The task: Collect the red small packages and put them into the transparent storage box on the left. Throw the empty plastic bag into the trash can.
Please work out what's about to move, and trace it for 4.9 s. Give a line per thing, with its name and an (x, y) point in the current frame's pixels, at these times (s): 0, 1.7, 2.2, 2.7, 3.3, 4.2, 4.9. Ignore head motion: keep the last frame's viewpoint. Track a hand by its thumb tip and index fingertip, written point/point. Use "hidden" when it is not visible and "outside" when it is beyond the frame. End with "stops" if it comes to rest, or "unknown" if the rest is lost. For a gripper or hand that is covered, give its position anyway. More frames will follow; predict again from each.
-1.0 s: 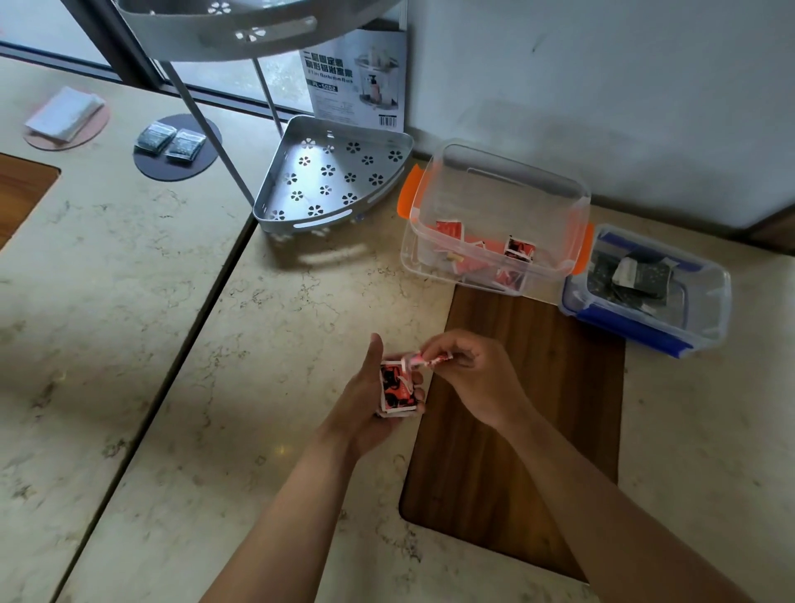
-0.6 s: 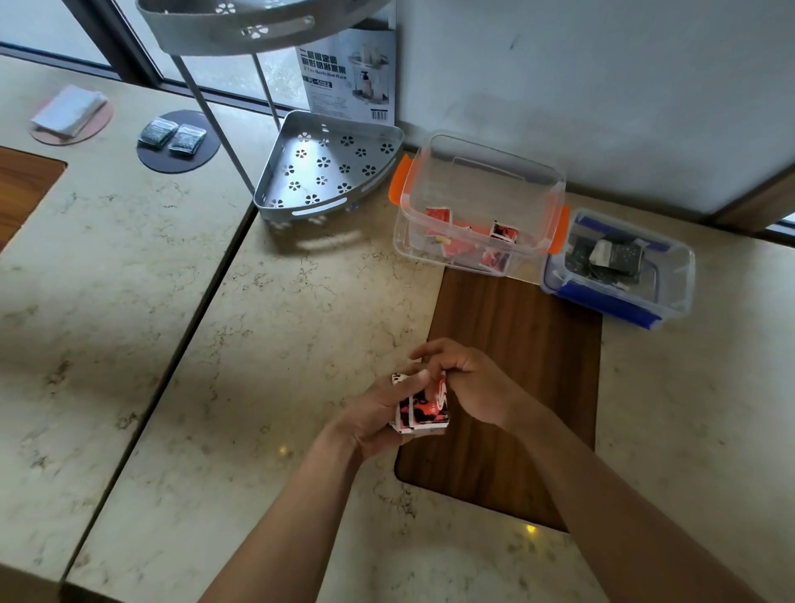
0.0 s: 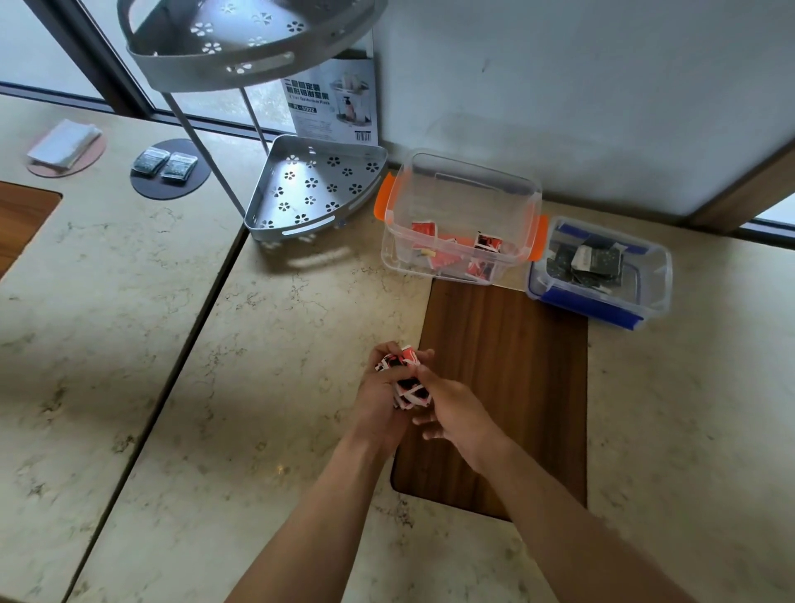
stack of small red packets: (406, 378) (455, 225) (460, 228) (460, 228) (460, 228) (460, 228) hidden
right hand: (418, 368)/(405, 392) (471, 212)/(466, 215) (494, 198)/(495, 203) (619, 235)/(605, 220) (769, 421)/(761, 382) outside outside

